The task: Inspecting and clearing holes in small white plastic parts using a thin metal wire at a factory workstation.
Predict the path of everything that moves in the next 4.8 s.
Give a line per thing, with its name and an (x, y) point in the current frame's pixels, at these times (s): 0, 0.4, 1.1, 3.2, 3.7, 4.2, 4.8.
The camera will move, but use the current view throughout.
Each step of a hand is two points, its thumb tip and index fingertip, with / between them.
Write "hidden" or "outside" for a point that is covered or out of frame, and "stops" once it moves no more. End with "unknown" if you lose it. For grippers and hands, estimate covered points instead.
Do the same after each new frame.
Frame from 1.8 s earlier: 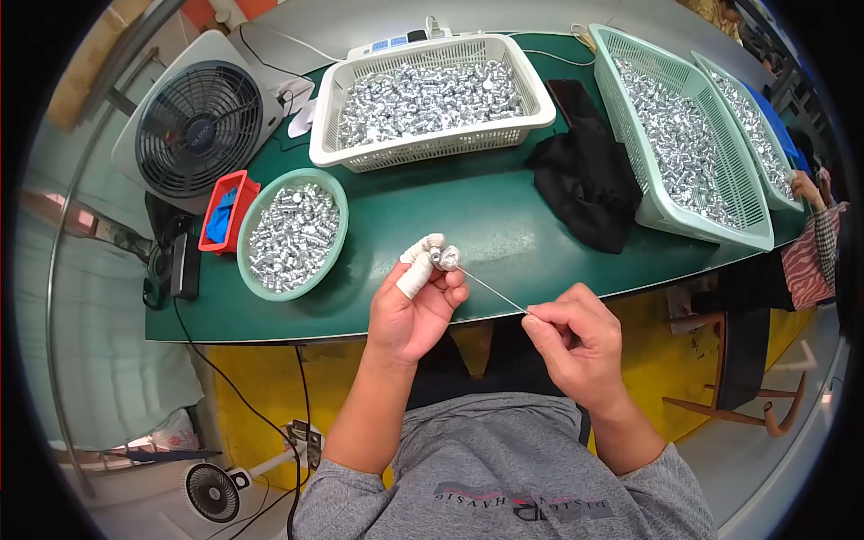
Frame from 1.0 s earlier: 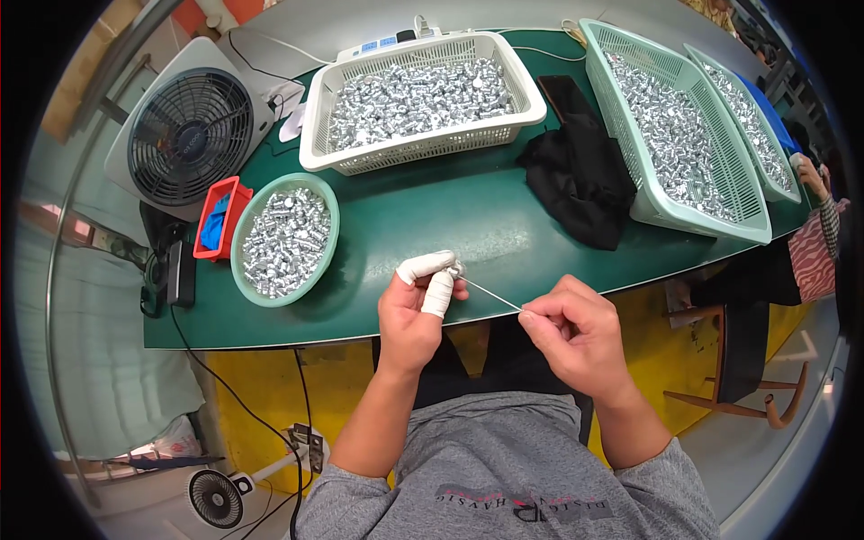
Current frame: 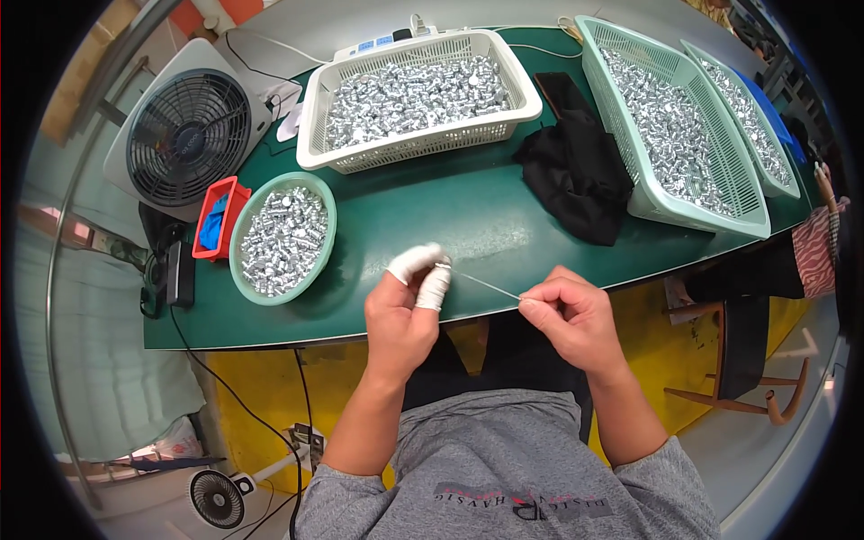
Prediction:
thin metal wire: (489, 285) (518, 236) (514, 210) (502, 221) (499, 222) (497, 223) (508, 213)
small silvery part: (443, 262) (443, 260) (421, 251) (413, 245) (403, 243) (416, 214) hidden
left hand: (438, 272)/(434, 253) (441, 271)/(444, 254) (417, 262)/(417, 243) (421, 266)/(402, 238) (399, 258)/(392, 234) (408, 218)/(403, 195) (317, 201)/(304, 180)
right hand: (528, 306)/(529, 307) (551, 265)/(553, 267) (548, 242)/(549, 244) (535, 249)/(536, 247) unknown

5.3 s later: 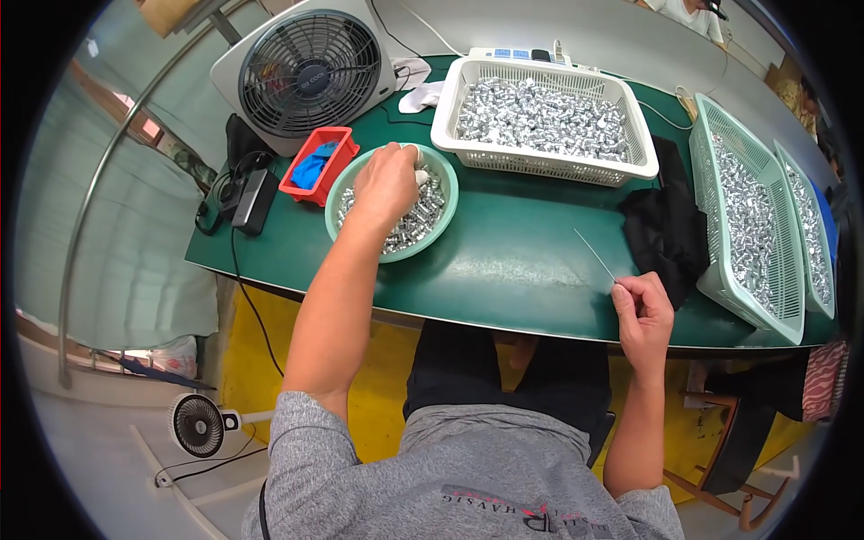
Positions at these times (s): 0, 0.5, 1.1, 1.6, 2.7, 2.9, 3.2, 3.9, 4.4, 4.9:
thin metal wire: (595, 255) (592, 258) (572, 306) (571, 302) (583, 316) (582, 325) (588, 313) (576, 314) (577, 314) (573, 321)
small silvery part: hidden (477, 194) (539, 264) (540, 265) (564, 294) (570, 304) (573, 290) (541, 266) (545, 275) (561, 301)
left hand: (420, 177)/(411, 166) (467, 205)/(467, 187) (524, 270)/(537, 249) (524, 271)/(536, 255) (552, 301)/(556, 295) (557, 304)/(561, 299) (561, 297)/(568, 290) (525, 260)/(547, 265) (527, 262)/(552, 276) (550, 292)/(555, 295)
right hand: (618, 289)/(618, 287) (615, 292)/(617, 289) (594, 338)/(595, 331) (592, 334)/(594, 330) (602, 339)/(604, 335) (591, 348)/(595, 343) (602, 338)/(603, 337) (595, 350)/(596, 349) (590, 344)/(592, 345) (585, 344)/(586, 344)

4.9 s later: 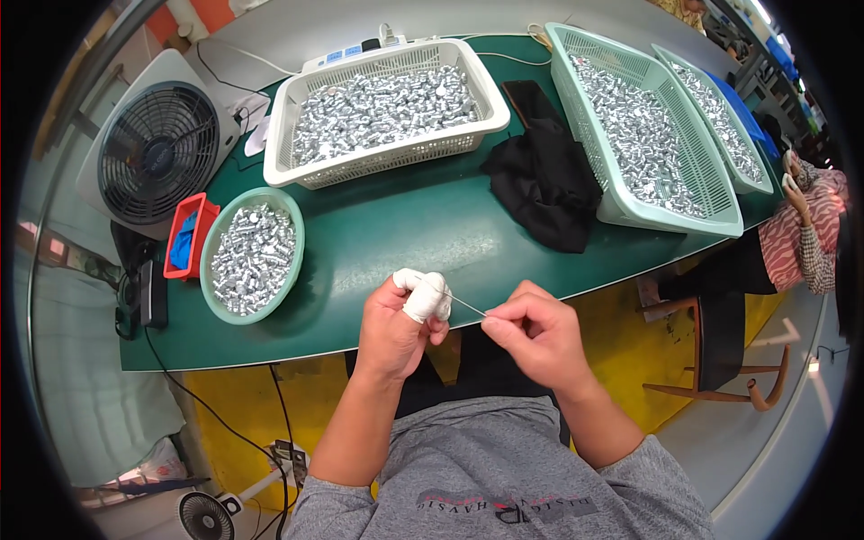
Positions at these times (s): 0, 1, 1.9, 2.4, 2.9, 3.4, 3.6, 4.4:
thin metal wire: (467, 305) (495, 289) (462, 296) (466, 297) (469, 295) (472, 286) (505, 244) (489, 219)
small silvery part: (445, 290) (426, 271) (422, 266) (430, 273) (436, 272) (428, 267) (399, 250) (391, 256)
left hand: (430, 286)/(437, 287) (409, 270)/(423, 260) (399, 273)/(420, 255) (418, 283)/(428, 263) (425, 284)/(427, 265) (422, 280)/(422, 260) (400, 263)/(401, 247) (381, 265)/(384, 243)
right hand: (490, 324)/(490, 324) (523, 322)/(523, 318) (494, 324)/(498, 323) (500, 323)/(505, 324) (502, 318)/(502, 322) (512, 311)/(513, 312) (531, 279)/(533, 280) (520, 255)/(522, 256)

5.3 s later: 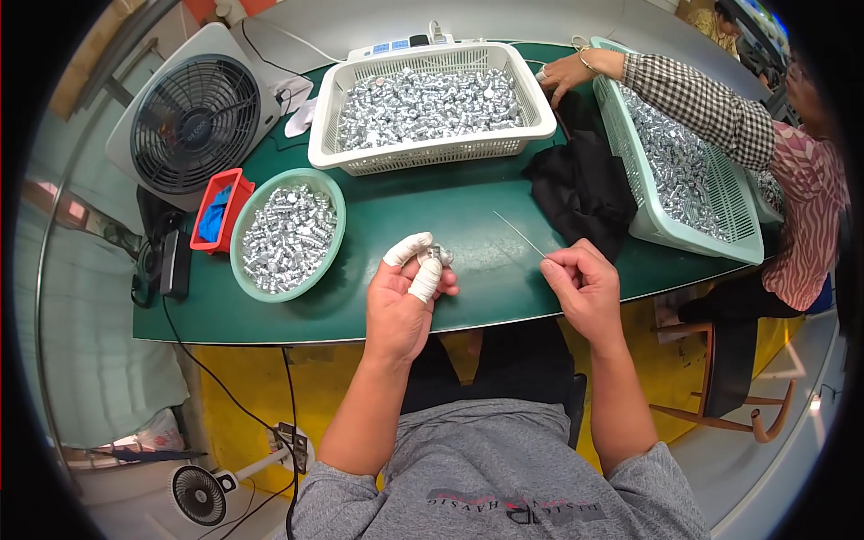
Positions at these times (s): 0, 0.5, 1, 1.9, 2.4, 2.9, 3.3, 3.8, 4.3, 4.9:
thin metal wire: (522, 231) (520, 235) (520, 235) (515, 237) (507, 242) (509, 239) (500, 266) (496, 274) (505, 281) (505, 294)
small silvery part: hidden hidden hidden hidden hidden (343, 204) (450, 245) (449, 246) (462, 257) (476, 269)
left hand: (433, 268)/(430, 243) (426, 264)/(430, 241) (432, 265)/(435, 241) (314, 221)/(317, 202) (311, 226)/(316, 216) (340, 216)/(343, 202) (432, 245)/(449, 241) (431, 250)/(449, 242) (448, 262)/(461, 252) (461, 275)/(465, 267)

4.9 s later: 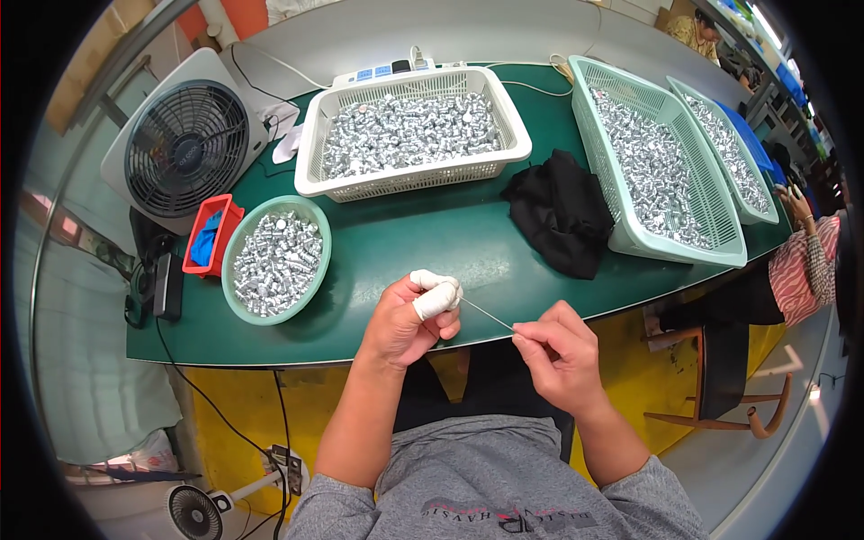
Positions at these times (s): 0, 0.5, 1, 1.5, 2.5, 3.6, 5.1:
small silvery part: (458, 290) (451, 290) (450, 287) (446, 281) (448, 284) (445, 281) (441, 280)
left hand: (444, 296)/(447, 289) (435, 294)/(443, 289) (433, 286)/(437, 291) (431, 280)/(443, 280) (433, 285)/(445, 276) (422, 276)/(443, 278) (433, 275)/(435, 270)
right hand: (520, 337)/(518, 332) (513, 337)/(512, 331) (513, 333)/(511, 325) (507, 335)/(501, 337) (503, 334)/(497, 333) (505, 337)/(503, 333) (516, 345)/(512, 344)

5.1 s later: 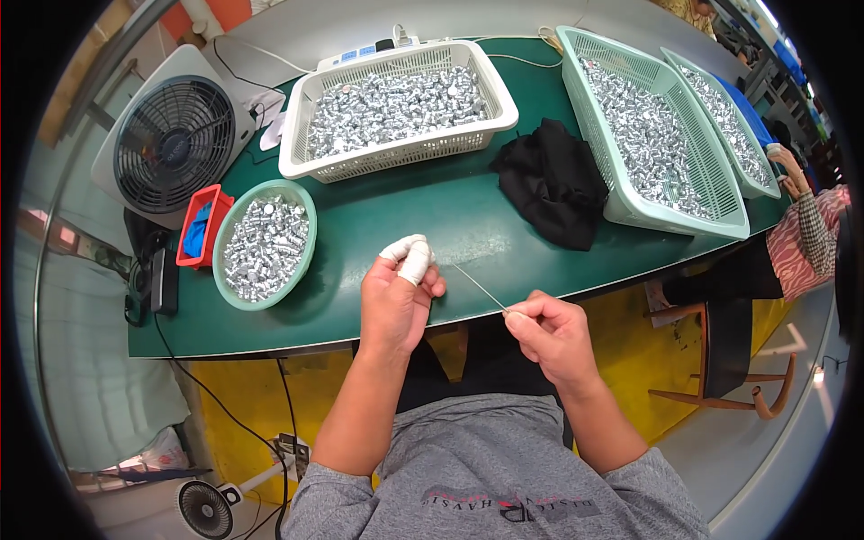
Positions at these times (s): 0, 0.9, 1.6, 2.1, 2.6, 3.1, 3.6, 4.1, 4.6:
thin metal wire: (481, 288) (469, 292) (470, 281) (473, 284) (474, 287) (467, 286) (462, 293) (468, 293) (468, 287)
small silvery part: (429, 255) (421, 257) (449, 262) (450, 267) (432, 262) (412, 254) (421, 262) (434, 269) (435, 267)
left hand: (420, 250)/(423, 245) (398, 247)/(434, 255) (436, 259)/(451, 268) (438, 270)/(449, 270) (419, 269)/(429, 253) (400, 267)/(416, 239) (406, 270)/(423, 246) (425, 278)/(428, 259) (431, 279)/(433, 263)
right hand: (510, 321)/(506, 320) (495, 320)/(495, 317) (498, 304)/(498, 301) (501, 305)/(501, 298) (514, 317)/(508, 319) (503, 321)/(502, 318) (496, 322)/(496, 318) (503, 318)/(501, 321) (502, 313)/(498, 313)

